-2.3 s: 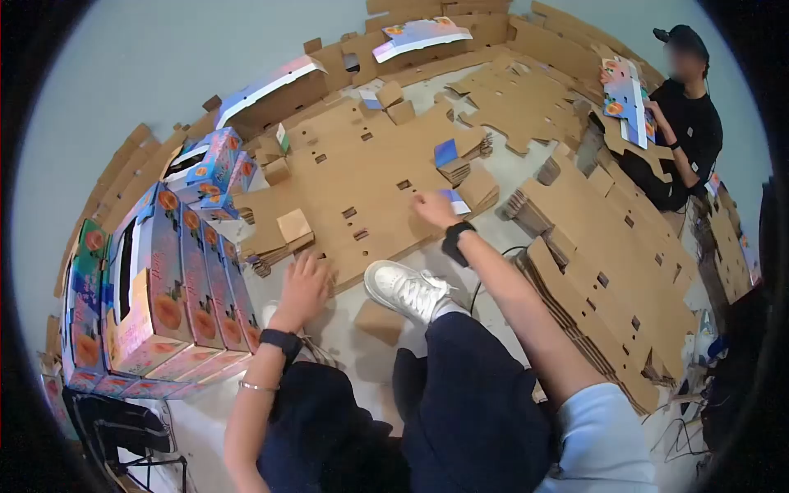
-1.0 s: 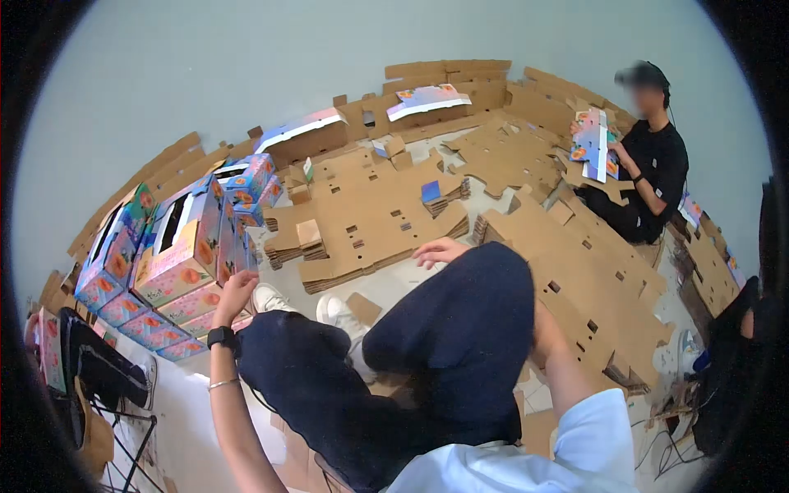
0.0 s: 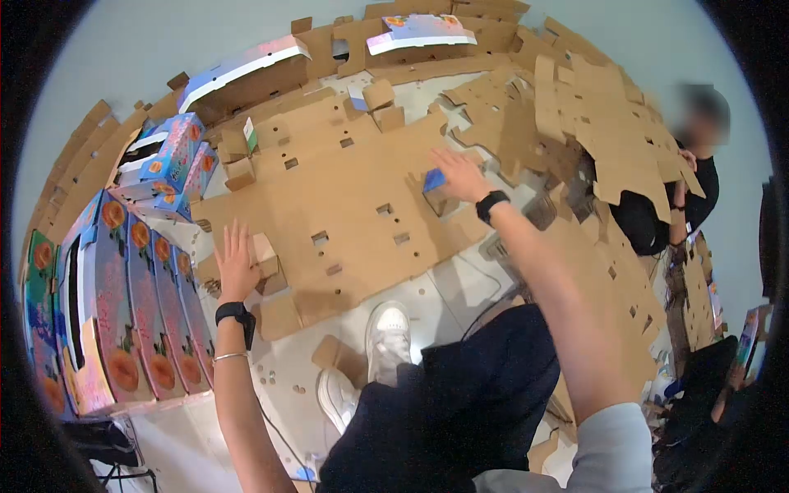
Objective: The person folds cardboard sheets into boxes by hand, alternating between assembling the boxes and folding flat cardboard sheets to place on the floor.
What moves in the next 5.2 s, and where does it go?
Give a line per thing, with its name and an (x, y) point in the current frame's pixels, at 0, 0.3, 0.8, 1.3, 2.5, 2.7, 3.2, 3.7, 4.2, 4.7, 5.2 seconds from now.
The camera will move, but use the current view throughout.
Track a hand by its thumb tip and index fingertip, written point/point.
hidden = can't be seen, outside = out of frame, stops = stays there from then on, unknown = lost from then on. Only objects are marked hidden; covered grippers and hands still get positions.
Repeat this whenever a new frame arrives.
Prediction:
flattened brown cardboard sheet: (339, 203) (337, 198) (443, 239) stops
colorful peach-print cardboard box: (92, 302) (92, 302) (92, 302) (91, 305) (282, 253) (267, 244) (257, 243) (250, 180) (286, 268) (320, 293) (320, 308)
left hand: (248, 262)/(244, 227) (264, 293)/(259, 264) (291, 320)/(271, 293) (80, 301)/(63, 288) (339, 344)/(343, 351) (330, 337)/(339, 345) (403, 390)/(397, 385) (325, 326)/(303, 308) (322, 380)/(316, 362) (336, 380)/(325, 373) (343, 387)/(339, 369)
right hand: (442, 181)/(430, 155) (446, 209)/(439, 200) (428, 280)/(409, 260) (455, 358)/(423, 340) (410, 405)/(411, 384) (385, 410)/(421, 390) (452, 307)/(498, 239) (549, 307)/(612, 207) (380, 386)/(442, 302) (398, 286)/(398, 255) (399, 293)/(377, 268)

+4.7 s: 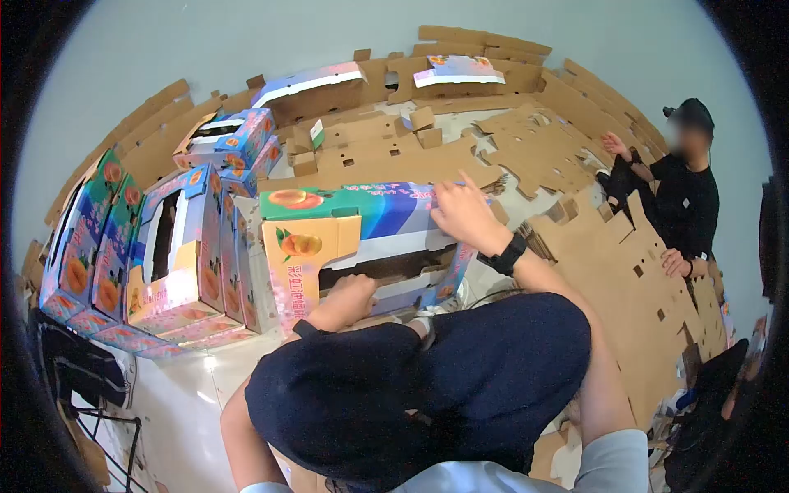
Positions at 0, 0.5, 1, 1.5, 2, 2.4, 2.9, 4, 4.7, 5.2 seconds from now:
colorful peach-print cardboard box: (367, 246) (365, 259) (344, 263) (359, 227) (338, 171) (331, 137) (368, 238) (401, 160) (372, 187) (347, 171)
left hand: (374, 302)/(366, 296) (379, 311)/(377, 298) (365, 313)/(365, 309) (359, 276)/(367, 273) (325, 239)/(329, 221) (323, 217)/(325, 200) (335, 287)/(323, 274) (337, 224)/(352, 199) (317, 256)/(321, 235) (313, 263)/(317, 242)
right hand: (436, 208)/(437, 188) (437, 210)/(424, 193) (422, 231)/(392, 205) (364, 203)/(351, 160) (435, 245)/(411, 208) (466, 233)/(450, 196) (466, 257)/(463, 242) (505, 200)/(494, 185) (438, 246)/(432, 234) (417, 189)/(405, 184)

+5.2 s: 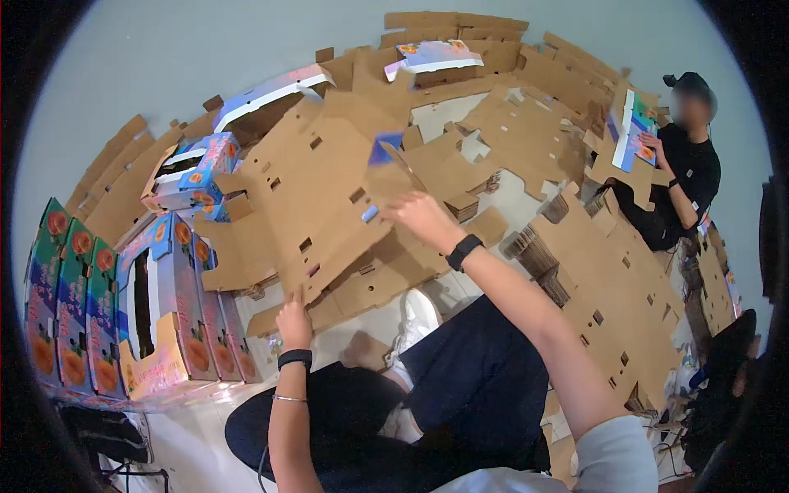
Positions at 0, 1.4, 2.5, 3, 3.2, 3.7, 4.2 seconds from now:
colorful peach-print cardboard box: (320, 197) (361, 208) (364, 203) (372, 198) (374, 200) (366, 201) (355, 209)
left hand: (299, 310)/(299, 287) (338, 318)/(312, 287) (336, 316)/(320, 283) (320, 283)/(310, 267) (325, 295)/(320, 283) (316, 295)/(310, 280) (159, 324)/(156, 341)
right hand: (401, 219)/(387, 213) (443, 272)/(432, 233) (434, 258)/(425, 248) (469, 200)/(467, 189) (473, 218)/(467, 207) (450, 239)/(456, 235) (421, 376)/(413, 362)

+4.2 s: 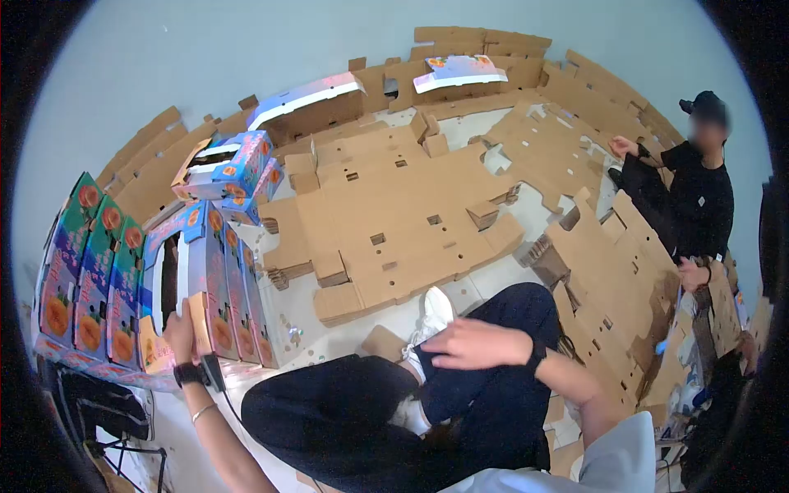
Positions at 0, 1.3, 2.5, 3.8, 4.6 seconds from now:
colorful peach-print cardboard box: (182, 283) (414, 317) (430, 334) (436, 347) (440, 338)
left hand: (185, 302)/(179, 319) (329, 301)/(316, 293) (358, 308)/(361, 307) (374, 316)/(359, 301) (394, 337)/(381, 301)
right hand: (437, 362)/(430, 349) (486, 331)/(484, 300) (406, 388)/(401, 364) (352, 293)/(355, 291) (468, 295)/(474, 287)

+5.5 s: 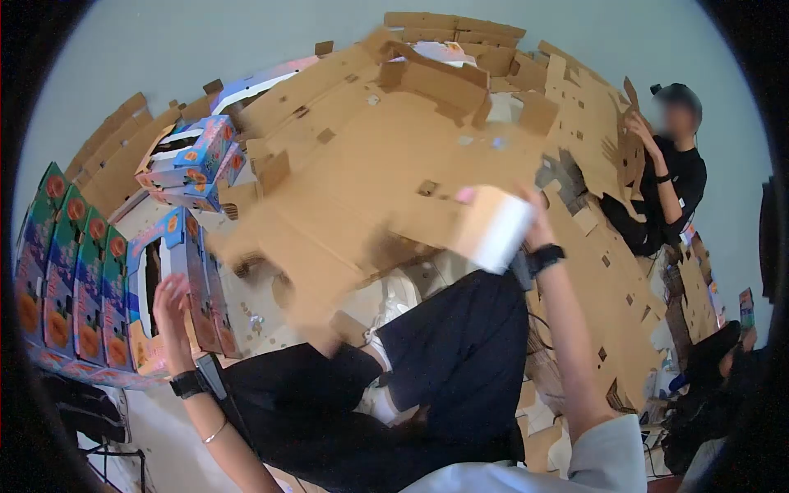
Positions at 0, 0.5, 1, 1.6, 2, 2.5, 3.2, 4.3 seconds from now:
colorful peach-print cardboard box: (376, 173) (347, 193) (347, 190) (351, 188) (354, 192) (355, 188) (355, 186) (474, 144)
colorful peach-print cardboard box: (164, 286) (164, 286) (164, 286) (164, 286) (164, 286) (164, 286) (164, 286) (200, 206)
left hand: (167, 285)/(167, 274) (231, 290)/(232, 288) (281, 289)/(280, 262) (275, 276)/(270, 278) (284, 305)/(270, 285) (281, 240)/(269, 204) (289, 268)/(280, 259) (202, 240)/(194, 264)
right hand: (522, 182)/(511, 179) (389, 239)/(385, 238) (379, 251)/(381, 267) (431, 233)/(442, 221) (431, 236)/(444, 225) (396, 253)/(402, 255) (388, 262)/(388, 254) (369, 321)/(352, 285)

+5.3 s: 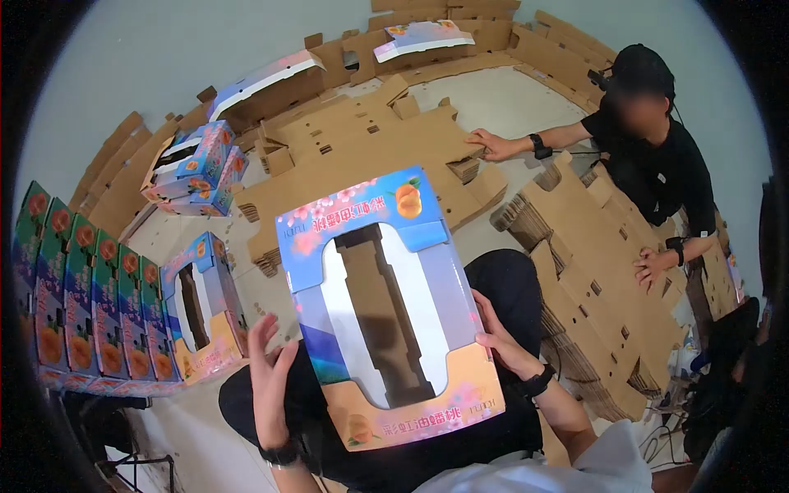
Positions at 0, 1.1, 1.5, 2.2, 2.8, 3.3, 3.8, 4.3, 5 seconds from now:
colorful peach-print cardboard box: (380, 311) (402, 325) (400, 326) (400, 326) (402, 324) (395, 329) (404, 322) (392, 329) (396, 331)
left hand: (292, 344)/(271, 318) (335, 318)/(342, 311) (334, 319)/(340, 307) (335, 313)/(340, 303) (333, 316)/(339, 306) (335, 317)/(336, 304) (347, 318)/(345, 298) (320, 313)/(341, 305) (336, 313)/(317, 293)
right hand: (478, 338)/(468, 290) (475, 345)/(491, 340) (412, 257)/(410, 216) (446, 240)/(406, 230) (447, 234)/(447, 222) (372, 285)/(352, 268) (308, 284)/(304, 277) (362, 387)/(343, 387) (382, 326)/(387, 321)

